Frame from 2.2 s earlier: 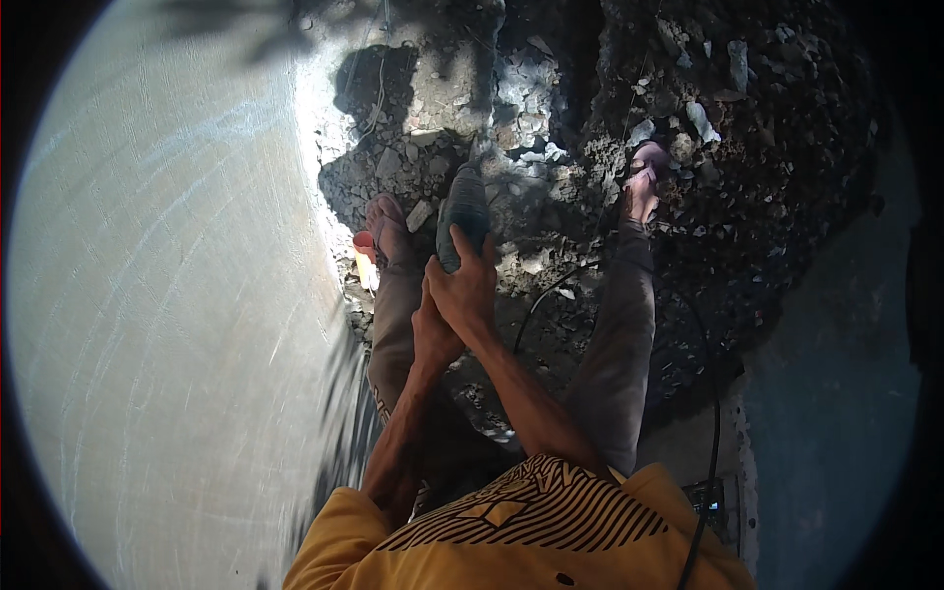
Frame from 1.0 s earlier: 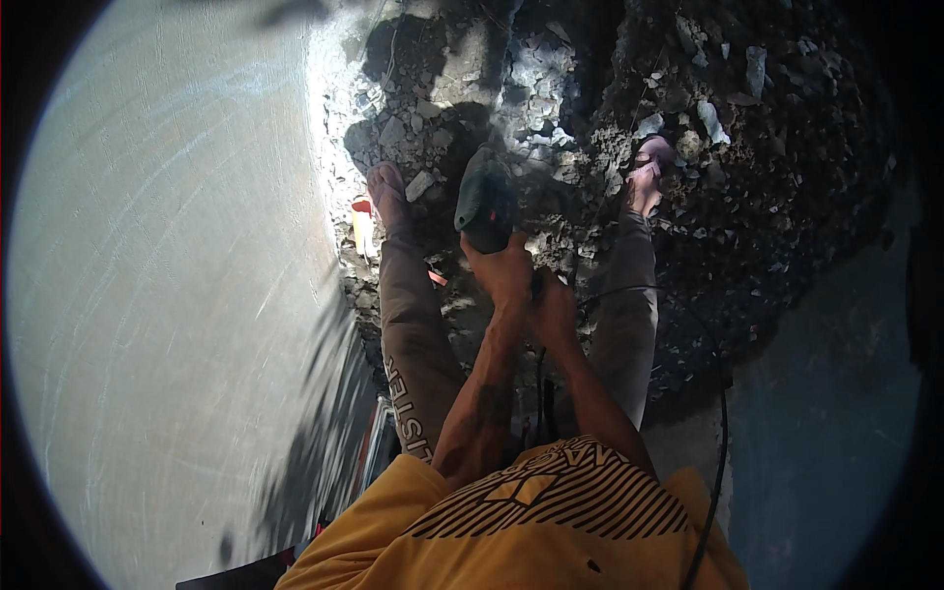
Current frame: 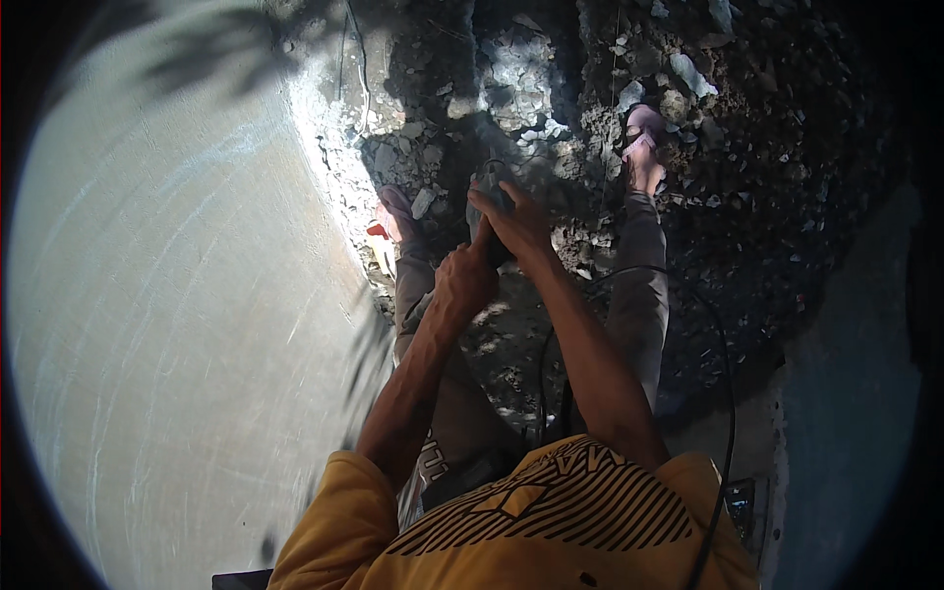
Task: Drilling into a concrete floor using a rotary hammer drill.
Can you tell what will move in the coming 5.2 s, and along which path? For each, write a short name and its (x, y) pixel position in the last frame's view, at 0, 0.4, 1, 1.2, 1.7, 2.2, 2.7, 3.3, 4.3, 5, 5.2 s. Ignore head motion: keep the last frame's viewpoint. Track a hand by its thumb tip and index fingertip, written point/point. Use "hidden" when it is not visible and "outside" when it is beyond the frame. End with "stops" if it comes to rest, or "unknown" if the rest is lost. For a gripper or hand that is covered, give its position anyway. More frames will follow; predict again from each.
teal rotary hammer drill: (488, 211) (531, 143) (512, 154) (508, 157) (515, 153) (518, 158) (504, 161) (504, 169) (490, 170) (483, 175) (480, 174)
left hand: (487, 264)/(485, 208) (556, 175)/(537, 136) (552, 190)/(525, 144) (544, 197)/(515, 151) (552, 191)/(520, 146) (563, 202)/(526, 156) (546, 204)/(510, 161) (542, 215)/(508, 174) (520, 227)/(486, 185) (512, 235)/(475, 194) (507, 235)/(470, 193)
right hand: (501, 182)/(514, 181) (543, 126)/(553, 128) (540, 123)/(556, 133) (535, 132)/(548, 147) (533, 126)/(547, 138) (542, 137)/(554, 145) (527, 138)/(540, 153) (525, 155)/(537, 165) (501, 167)/(513, 173) (485, 176)/(499, 178) (478, 177)/(494, 176)

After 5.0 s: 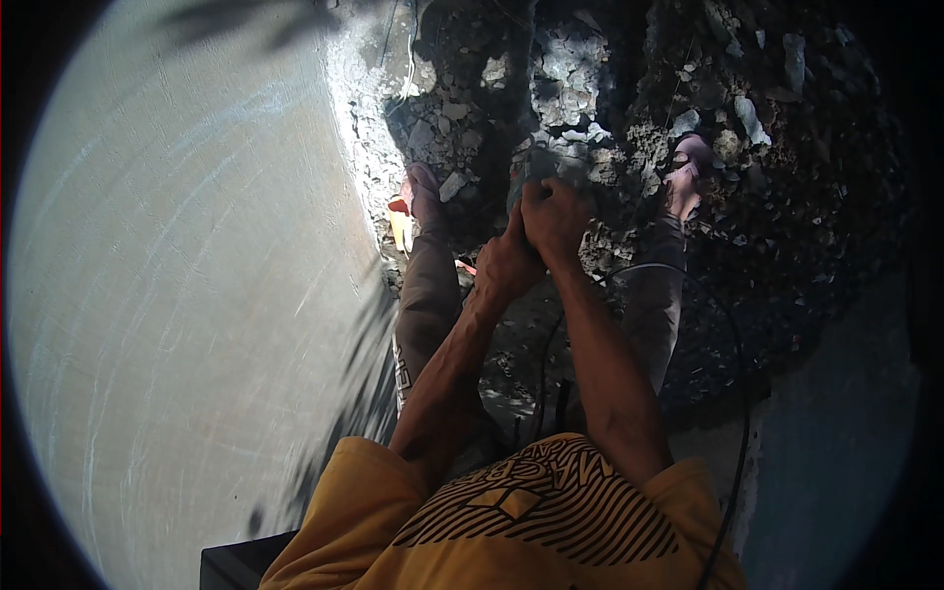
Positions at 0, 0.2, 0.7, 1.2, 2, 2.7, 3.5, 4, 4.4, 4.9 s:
teal rotary hammer drill: (531, 180) (528, 179) (527, 180) (521, 179) (522, 168) (569, 250) (625, 247) (610, 261) (593, 259) (592, 248)
left hand: (552, 248)/(520, 198) (547, 246)/(515, 196) (545, 254)/(509, 203) (535, 250)/(500, 200) (550, 233)/(510, 187) (559, 340)/(543, 282) (628, 329)/(595, 285) (616, 312)/(592, 263) (602, 298)/(575, 269) (601, 274)/(568, 246)
right hand: (534, 182)/(545, 185) (527, 182)/(540, 182) (521, 190)/(532, 187) (507, 188)/(519, 188) (515, 162)/(525, 172) (557, 271)/(557, 257) (598, 278)/(602, 257) (590, 349)/(610, 311) (553, 334)/(578, 312) (552, 323)/(566, 311)

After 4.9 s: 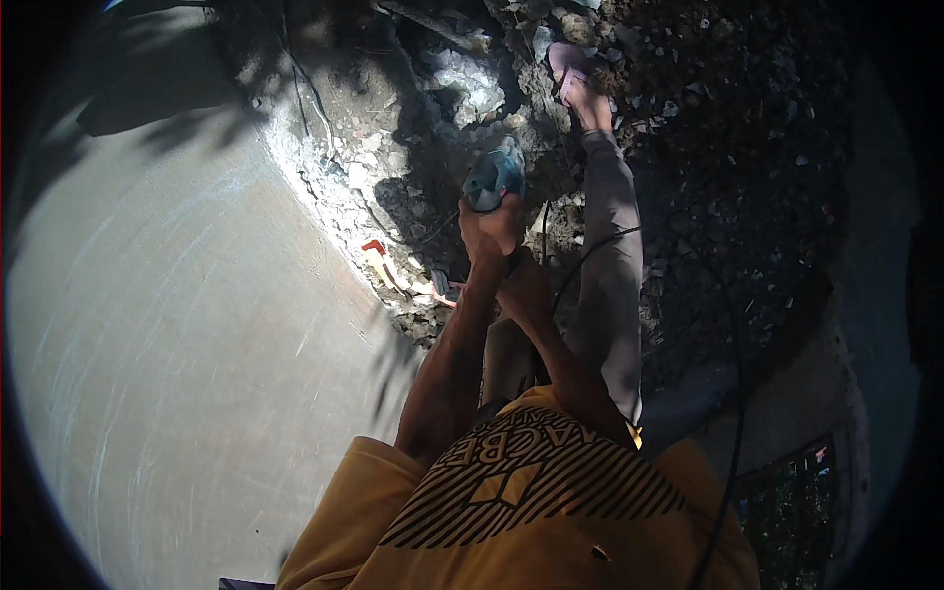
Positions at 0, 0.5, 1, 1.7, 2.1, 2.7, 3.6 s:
left hand: (514, 198)/(485, 195) (511, 197)/(479, 193) (521, 197)/(487, 196) (525, 210)/(486, 212) (525, 206)/(482, 207) (528, 194)/(488, 194) (539, 193)/(492, 193)

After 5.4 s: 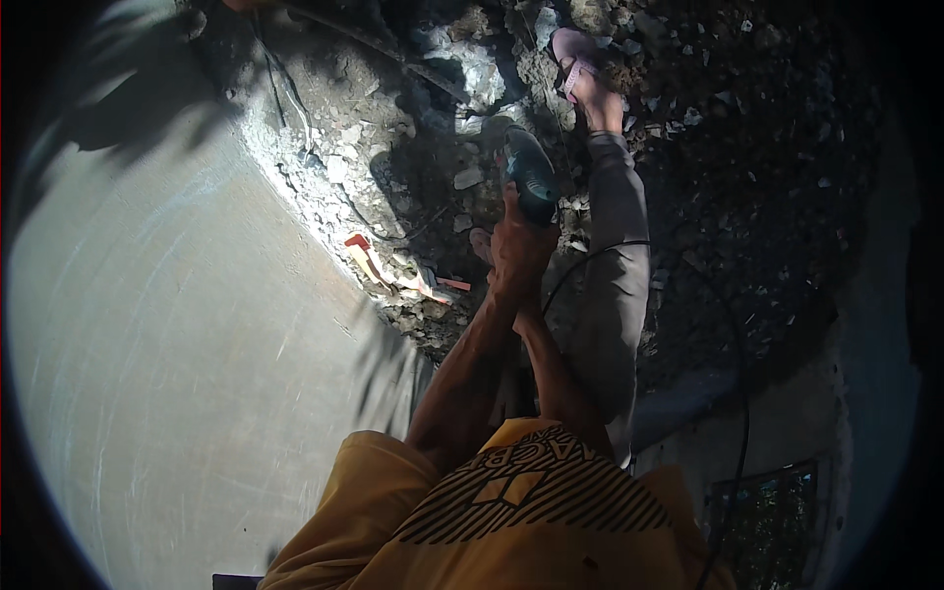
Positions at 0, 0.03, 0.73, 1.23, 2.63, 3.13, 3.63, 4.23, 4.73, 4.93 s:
teal rotary hammer drill: (529, 176) (526, 174) (495, 190) (514, 201) (524, 248) (539, 174) (522, 164) (498, 282) (500, 273) (499, 263)
left hand: (552, 226)/(511, 183) (548, 226)/(510, 182) (489, 256)/(493, 208) (500, 266)/(494, 243) (498, 318)/(492, 281) (519, 213)/(525, 181) (504, 215)/(506, 167) (482, 347)/(483, 303) (493, 330)/(492, 296) (490, 323)/(489, 287)
right hand: (496, 260)/(503, 246) (492, 260)/(500, 245) (549, 206)/(570, 209) (510, 220)/(537, 213) (531, 248)/(535, 257) (548, 155)/(545, 170) (526, 155)/(526, 162) (504, 284)/(518, 257) (510, 286)/(523, 261) (507, 275)/(522, 254)

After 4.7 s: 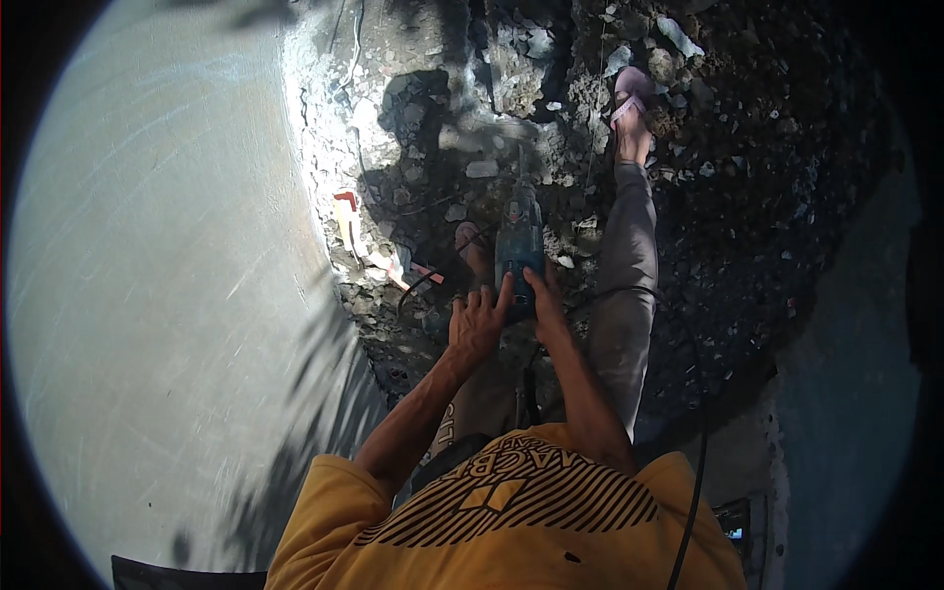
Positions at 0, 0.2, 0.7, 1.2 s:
teal rotary hammer drill: (519, 254) (519, 244) (527, 235) (525, 230)
left hand: (497, 310)/(508, 273) (495, 303)/(507, 263) (505, 289)/(517, 246) (495, 289)/(514, 242)
right hand: (529, 267)/(538, 250) (527, 257)/(536, 244) (541, 239)/(545, 232) (537, 234)/(542, 230)

